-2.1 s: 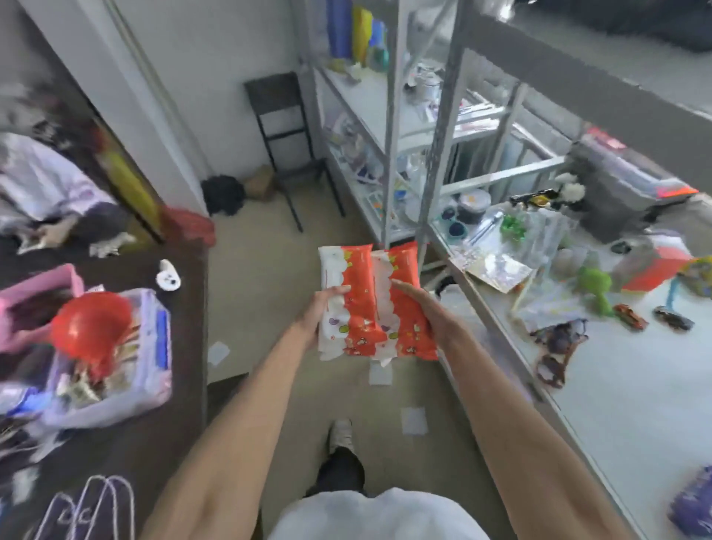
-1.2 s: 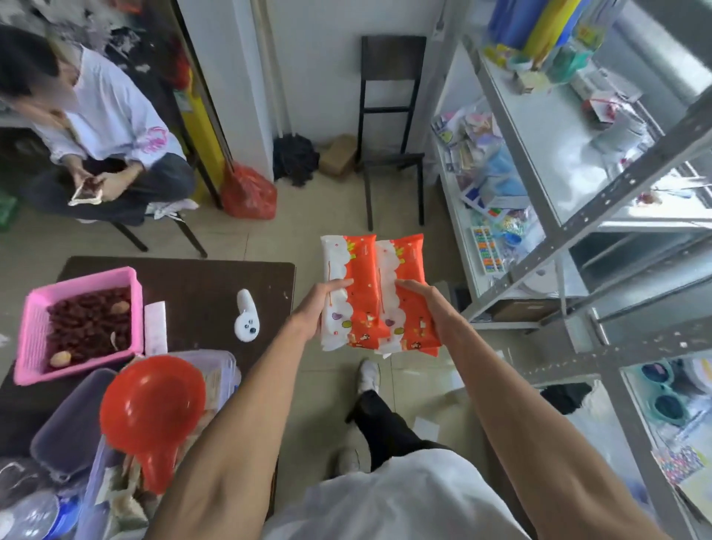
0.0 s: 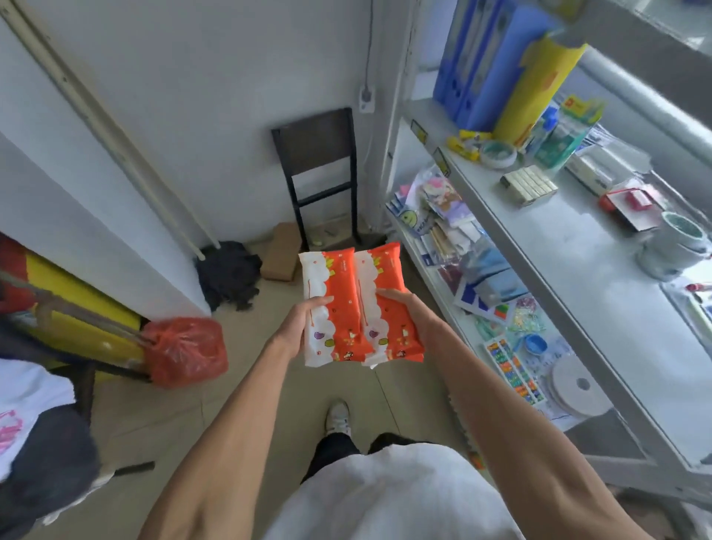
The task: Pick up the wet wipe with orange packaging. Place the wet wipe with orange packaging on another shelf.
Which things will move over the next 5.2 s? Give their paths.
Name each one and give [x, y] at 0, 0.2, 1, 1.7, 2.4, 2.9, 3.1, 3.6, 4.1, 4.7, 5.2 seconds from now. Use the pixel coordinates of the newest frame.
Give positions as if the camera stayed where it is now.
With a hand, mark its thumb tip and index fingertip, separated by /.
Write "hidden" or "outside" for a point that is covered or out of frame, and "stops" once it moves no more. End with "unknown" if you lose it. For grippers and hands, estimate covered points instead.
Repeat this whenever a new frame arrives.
orange and white wet wipe pack: [332, 306] [368, 260] [548, 219] [553, 223] [557, 218] [567, 209] stops
orange and white wet wipe pack: [386, 304] [422, 270] [582, 253] [582, 263] [580, 256] [585, 249] stops
left hand: [335, 300]/[339, 300] [371, 253]/[378, 256] [567, 212]/[563, 220] [577, 201]/[569, 190] [570, 196]/[572, 186] [583, 343]/[583, 349] [575, 422]/[566, 417] outside outside outside unknown
right hand: [373, 295]/[374, 297] [414, 256]/[413, 263] [588, 233]/[586, 240] [610, 242]/[609, 251] [613, 242]/[623, 252] [603, 394]/[602, 392] [559, 503]/[552, 503] outside outside outside unknown

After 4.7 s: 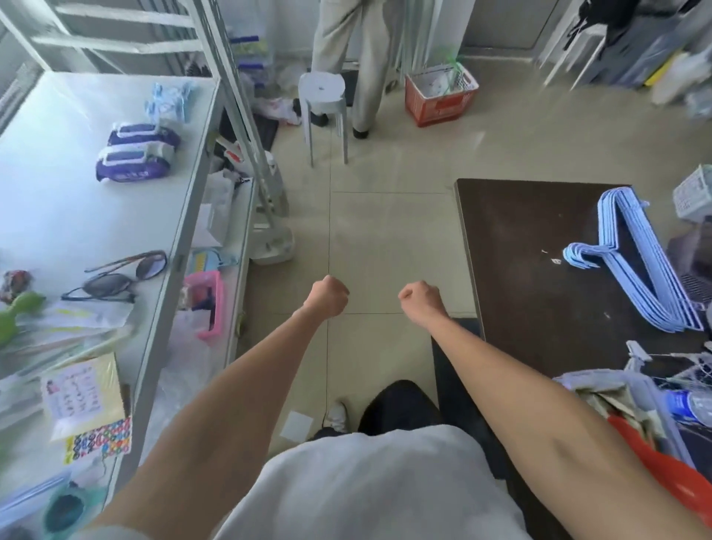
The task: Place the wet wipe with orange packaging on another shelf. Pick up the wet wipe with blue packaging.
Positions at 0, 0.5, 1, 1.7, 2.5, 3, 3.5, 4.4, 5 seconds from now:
dark blue and white wet wipe pack: [133, 164] [133, 164] [133, 164] [138, 161] [182, 164] [312, 290] [384, 404] outside outside
dark blue and white wet wipe pack: [144, 138] [144, 138] [144, 138] [146, 135] [181, 156] [270, 281] [328, 404] outside outside
left hand: [333, 299]/[347, 300] [335, 190]/[340, 192] [217, 140]/[217, 148] [137, 148]/[142, 182] [187, 150]/[168, 165] [304, 295]/[300, 311] [375, 409]/[372, 416] outside outside
right hand: [411, 299]/[398, 303] [381, 181]/[372, 186] [280, 133]/[275, 139] [148, 117]/[154, 126] [185, 150]/[178, 166] [280, 272]/[283, 288] [348, 405]/[347, 417] outside outside

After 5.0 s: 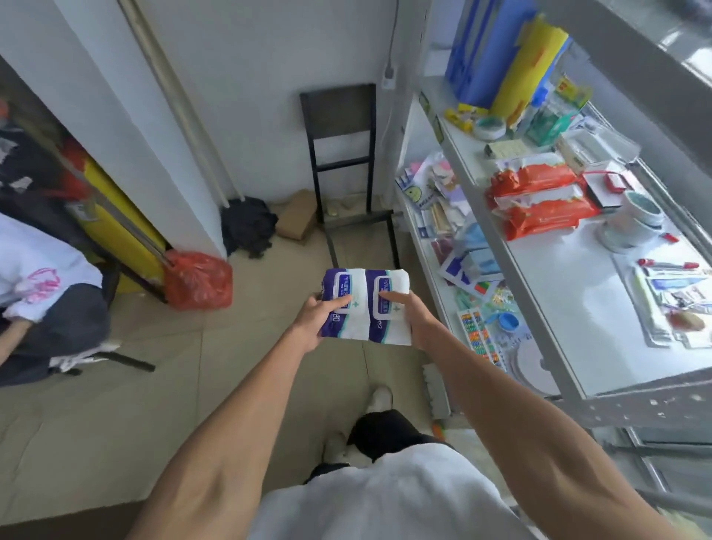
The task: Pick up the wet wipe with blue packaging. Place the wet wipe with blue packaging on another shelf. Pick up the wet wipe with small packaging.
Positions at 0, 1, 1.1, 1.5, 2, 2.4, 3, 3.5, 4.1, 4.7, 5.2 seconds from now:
dark blue and white wet wipe pack: [346, 304] [552, 241] [564, 248] [558, 243] stops
dark blue and white wet wipe pack: [388, 306] [574, 269] [582, 275] [577, 273] stops
left hand: [352, 304]/[349, 301] [567, 243]/[561, 230] [577, 246]/[572, 230] [548, 250]/[584, 234] [597, 286]/[595, 291] [536, 434]/[530, 440] outside outside outside unknown
right hand: [378, 302]/[375, 299] [568, 263]/[566, 261] [578, 266]/[578, 267] [587, 258]/[588, 283] [593, 303]/[592, 311] [488, 495]/[481, 495] outside outside unknown

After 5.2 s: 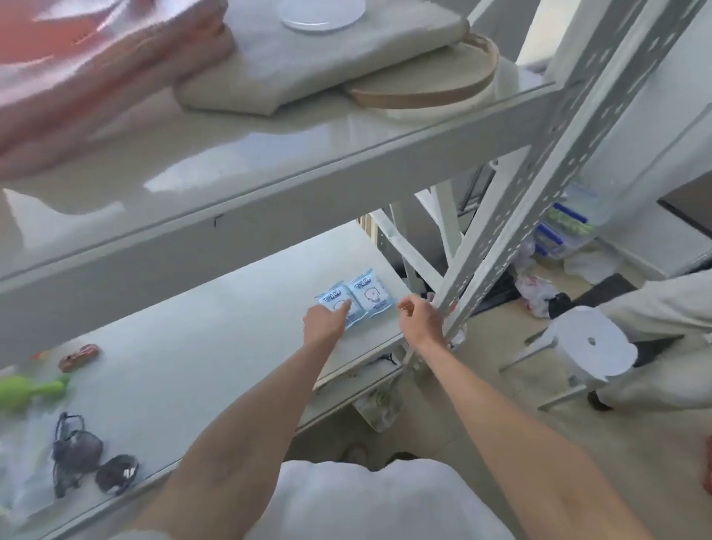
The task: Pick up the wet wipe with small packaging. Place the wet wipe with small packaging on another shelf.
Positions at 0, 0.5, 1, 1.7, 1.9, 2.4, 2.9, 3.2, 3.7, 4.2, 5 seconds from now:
small light blue wipe packet: [340, 304] [342, 315] [269, 443] outside outside outside outside hidden outside outside outside
small light blue wipe packet: [370, 293] [369, 300] [291, 402] outside outside outside outside outside outside outside outside
left hand: [347, 298]/[334, 318] [350, 317]/[329, 321] [285, 434]/[279, 422] outside outside outside outside unknown
right hand: [408, 313]/[401, 310] [369, 304]/[376, 299] [286, 407]/[293, 402] outside outside outside outside outside outside outside outside

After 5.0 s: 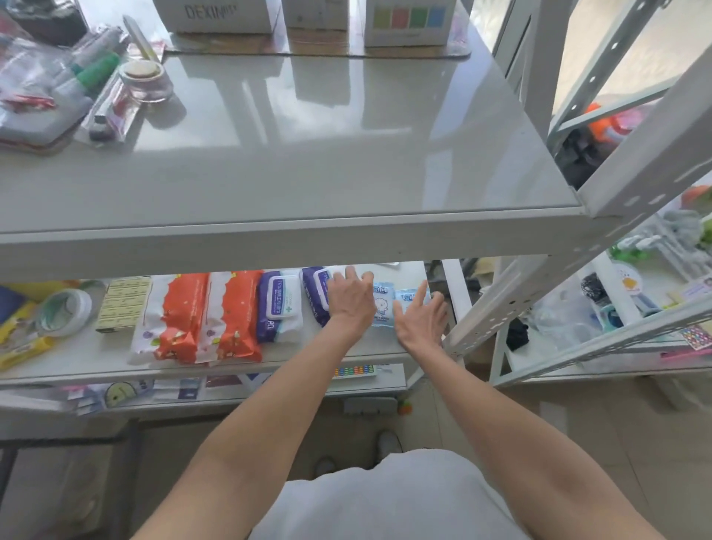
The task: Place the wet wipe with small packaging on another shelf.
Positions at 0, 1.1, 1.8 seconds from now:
small light blue wipe packet: [380, 304] [366, 302] [369, 311]
small light blue wipe packet: [412, 304] [400, 296] [406, 303]
left hand: [361, 294]/[363, 283] [359, 322]/[356, 294] [363, 335]/[356, 307]
right hand: [398, 300]/[427, 283] [383, 300]/[402, 282] [390, 309]/[403, 288]

